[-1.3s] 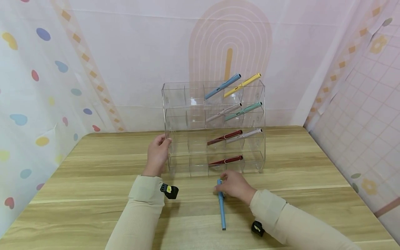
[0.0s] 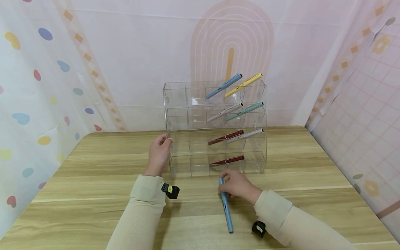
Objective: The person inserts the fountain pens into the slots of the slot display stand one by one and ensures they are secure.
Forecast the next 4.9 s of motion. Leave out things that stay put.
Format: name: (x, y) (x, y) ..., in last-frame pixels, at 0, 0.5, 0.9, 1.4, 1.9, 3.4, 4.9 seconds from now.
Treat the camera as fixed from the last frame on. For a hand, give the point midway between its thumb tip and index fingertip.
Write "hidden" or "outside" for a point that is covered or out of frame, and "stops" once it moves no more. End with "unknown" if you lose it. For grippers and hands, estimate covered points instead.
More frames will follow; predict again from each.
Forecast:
light blue fountain pen: (226, 205) (229, 206) (237, 199) (249, 186) (257, 179) (265, 150) (245, 156)
right hand: (209, 183) (212, 182) (221, 174) (234, 163) (245, 156) (266, 139) (246, 150)

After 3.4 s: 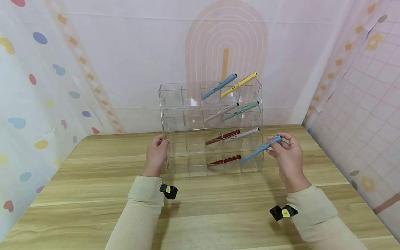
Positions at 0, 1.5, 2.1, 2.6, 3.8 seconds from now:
light blue fountain pen: (262, 149) (242, 155) (241, 157) stops
right hand: (263, 138) (243, 149) (242, 152) stops

